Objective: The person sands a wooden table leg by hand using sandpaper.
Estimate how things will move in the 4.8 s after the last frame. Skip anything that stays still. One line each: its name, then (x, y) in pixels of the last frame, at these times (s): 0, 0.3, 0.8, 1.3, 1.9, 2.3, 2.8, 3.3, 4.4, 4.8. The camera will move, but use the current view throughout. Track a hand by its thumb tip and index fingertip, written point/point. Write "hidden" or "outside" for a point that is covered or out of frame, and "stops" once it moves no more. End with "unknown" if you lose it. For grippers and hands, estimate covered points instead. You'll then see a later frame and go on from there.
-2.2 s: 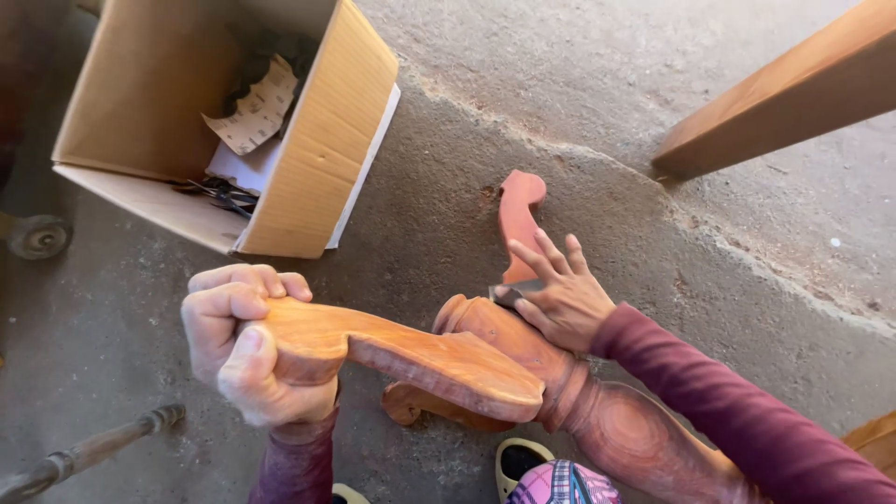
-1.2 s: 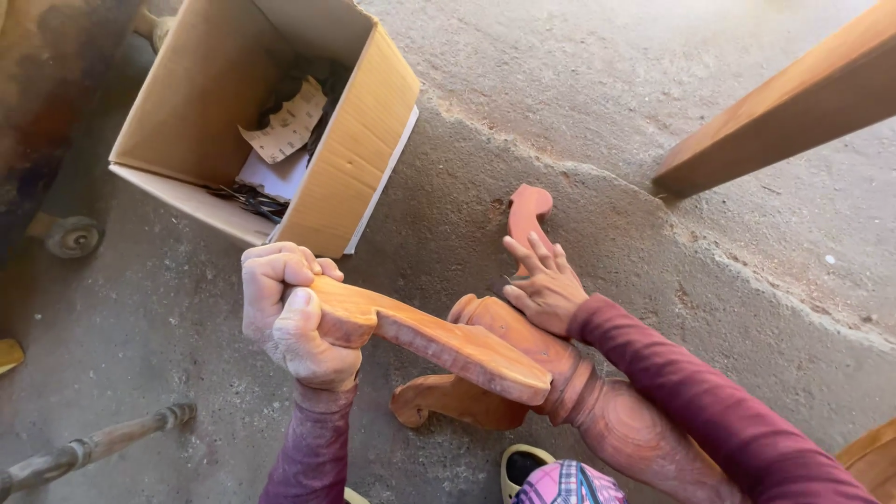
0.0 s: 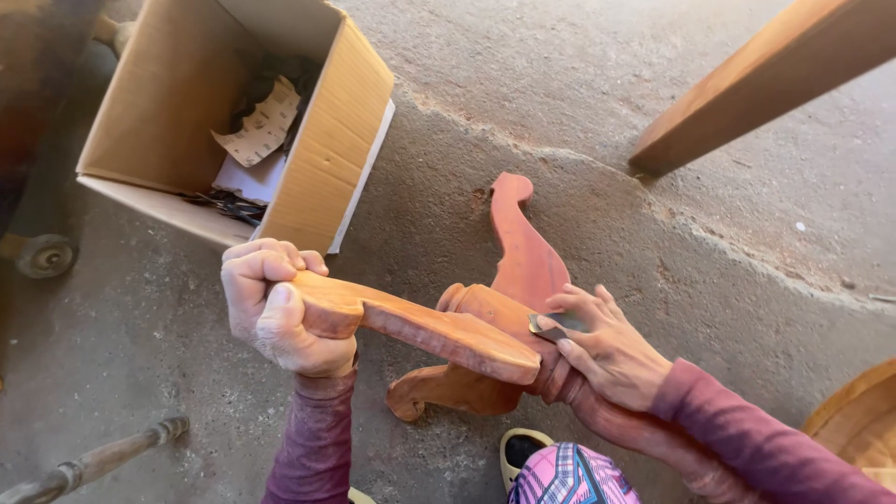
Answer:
folded gray sandpaper: (549, 328) (503, 300) (494, 297) (499, 300) (521, 322) (513, 300) (508, 301) (500, 292) (478, 288) (527, 305)
left hand: (293, 287)/(291, 271) (293, 287)/(291, 273) (286, 286)/(288, 271) (282, 284)/(287, 271) (282, 278)/(289, 273) (274, 281)/(283, 276) (282, 277)/(297, 271) (279, 275)/(294, 267) (276, 270)/(293, 261) (285, 269)/(299, 258)
right hand: (558, 341)/(529, 319) (520, 317)/(502, 303) (507, 310)/(487, 303) (514, 311)/(498, 311) (534, 336)/(518, 333) (523, 311)/(513, 314) (520, 312)/(507, 316) (513, 302)/(504, 306) (492, 296)/(484, 304) (536, 312)/(528, 319)

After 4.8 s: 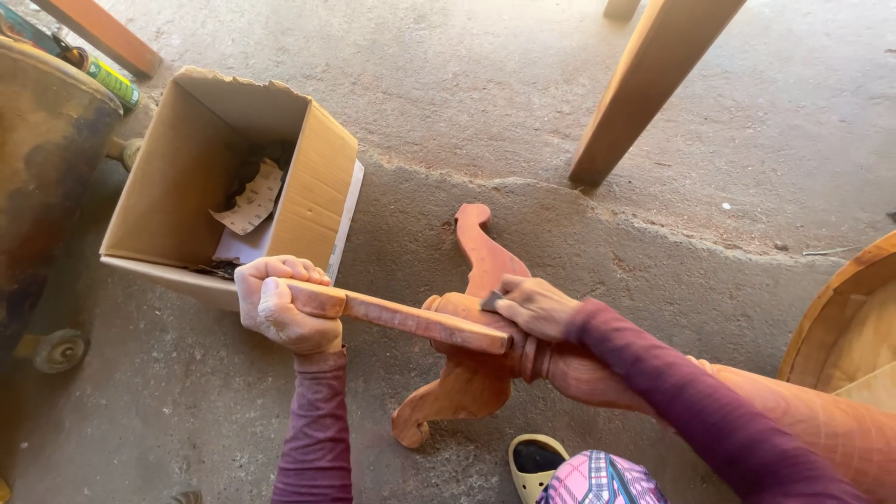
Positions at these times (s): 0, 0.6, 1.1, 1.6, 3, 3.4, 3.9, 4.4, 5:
folded gray sandpaper: (491, 301) (501, 312) (508, 315) (492, 297) (405, 299) (457, 316) (489, 332) (432, 382) (286, 363)
left hand: (273, 280)/(284, 272) (269, 287)/(281, 281) (273, 288)/(284, 280) (274, 276)/(284, 267) (270, 280)/(287, 274) (268, 284)/(288, 279) (270, 285)/(287, 281) (312, 384)/(314, 363) (274, 360)/(296, 337)
right hand: (499, 304)/(497, 315) (515, 320)/(502, 323) (521, 323)/(513, 319) (502, 304)/(499, 309) (418, 302)/(413, 314) (464, 319)/(437, 316) (503, 343)/(476, 338) (450, 375)/(439, 369) (393, 345)/(376, 284)

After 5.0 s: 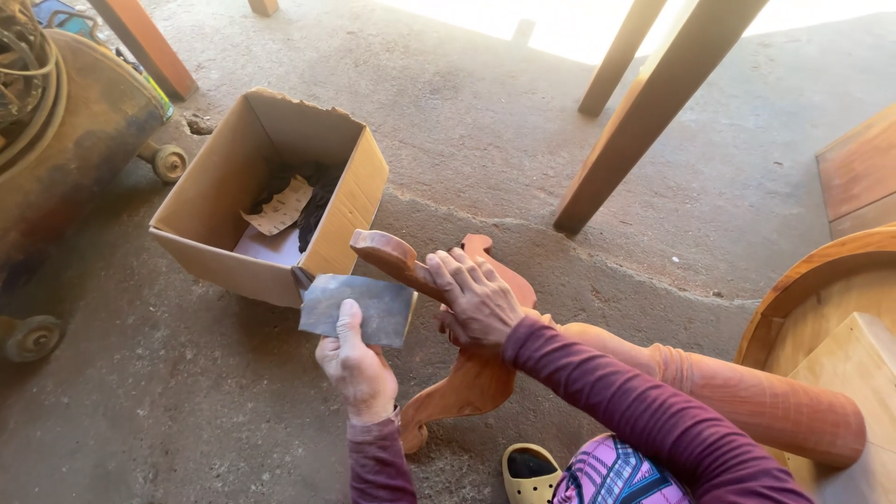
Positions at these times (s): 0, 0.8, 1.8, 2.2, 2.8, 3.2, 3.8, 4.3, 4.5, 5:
folded gray sandpaper: (356, 309) (361, 308) (356, 308) (369, 310) (391, 305) (413, 305) (336, 314) (318, 309) (393, 299) (392, 297)
left hand: (350, 303)/(364, 290) (350, 301)/(352, 288) (350, 301)/(357, 293) (363, 301)/(366, 290) (389, 298)/(393, 286) (412, 296)/(418, 293) (339, 304)/(345, 296) (335, 303)/(342, 297) (381, 297)/(391, 283) (383, 294)/(405, 278)
right hand: (437, 312)/(435, 254) (483, 332)/(474, 310) (517, 368)/(517, 308) (522, 366)/(518, 297) (526, 369)/(522, 282) (531, 355)/(521, 286) (484, 332)/(487, 286) (431, 312)/(413, 280) (447, 313)/(436, 284) (454, 290)/(462, 266)

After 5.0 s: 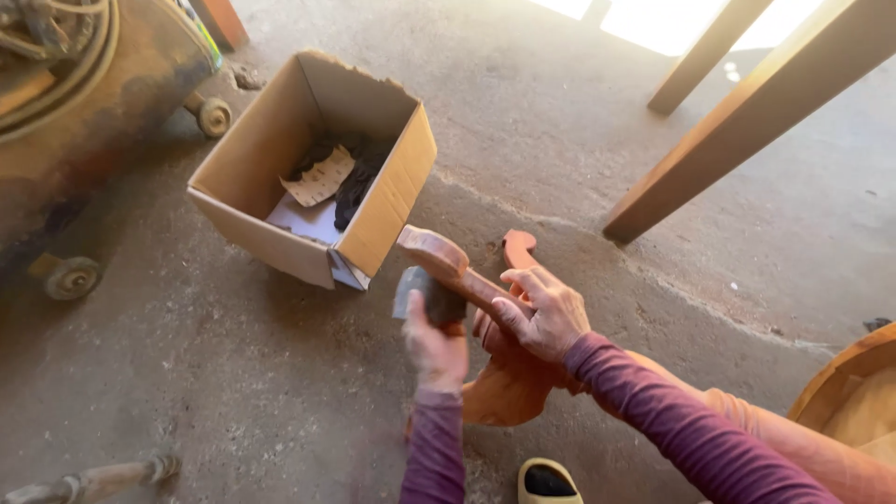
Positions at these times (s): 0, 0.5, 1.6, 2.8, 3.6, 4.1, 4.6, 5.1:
folded gray sandpaper: (427, 298) (452, 293) (453, 306) (463, 302) (465, 326) (471, 312) (471, 299) (469, 302)
left hand: (419, 293)/(443, 279) (433, 279)/(457, 270) (437, 299)/(457, 291) (481, 305)/(492, 311) (469, 316)/(479, 303) (480, 314)/(495, 314) (483, 306)/(508, 321) (481, 304)/(506, 317)
right hand: (498, 304)/(509, 278) (495, 300)/(507, 292) (520, 282)/(517, 294) (519, 282)/(519, 294) (507, 292)/(515, 297) (496, 312)/(511, 302) (523, 336)/(518, 311) (527, 337)/(520, 312)

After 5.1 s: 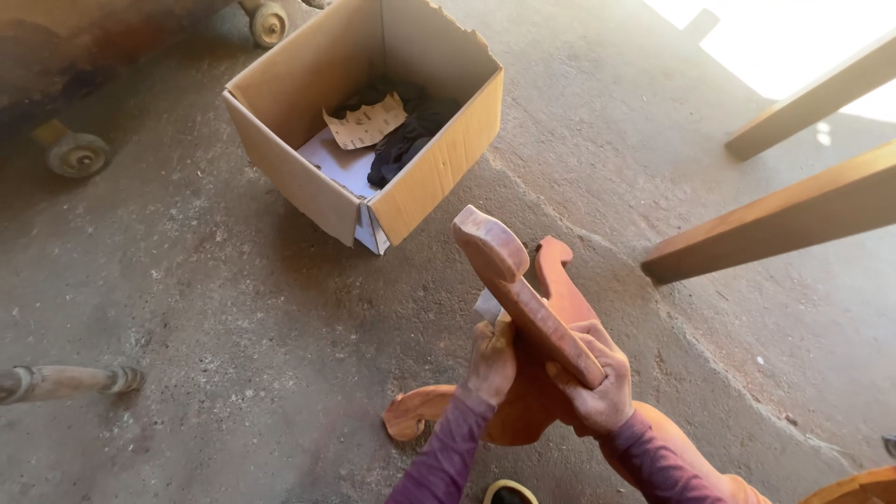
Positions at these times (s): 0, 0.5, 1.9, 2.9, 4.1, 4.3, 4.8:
folded gray sandpaper: (490, 307) (489, 308) (483, 329) (485, 315) stops
left hand: (504, 314)/(525, 333) (507, 308)/(531, 323) (495, 326)/(519, 337) (497, 312)/(528, 308) (493, 326)/(503, 305) (516, 309)/(522, 300) (493, 329)/(505, 308)
right hand: (551, 368)/(550, 339) (551, 368)/(550, 341) (551, 372)/(550, 343) (551, 368)/(560, 342) (533, 393)/(548, 319) (538, 392)/(551, 325) (531, 380)/(541, 326)

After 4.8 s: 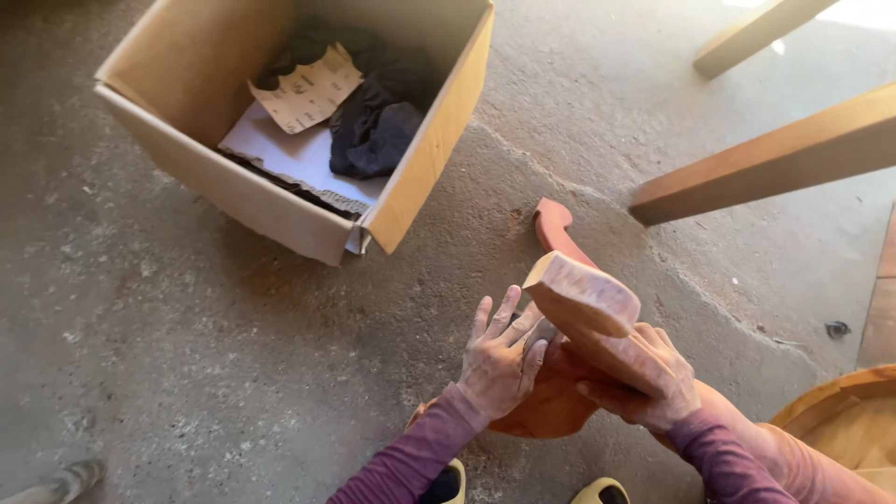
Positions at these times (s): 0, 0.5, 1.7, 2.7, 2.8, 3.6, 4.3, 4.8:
folded gray sandpaper: (526, 333) (534, 341) (506, 327) (511, 289) (513, 289) hidden hidden hidden
left hand: (538, 343)/(544, 314) (551, 347)/(560, 326) (514, 332)/(526, 329) (514, 310)/(529, 313) (519, 306)/(534, 326) (558, 308)/(562, 299) (544, 348)/(543, 326) (553, 311)/(556, 291)

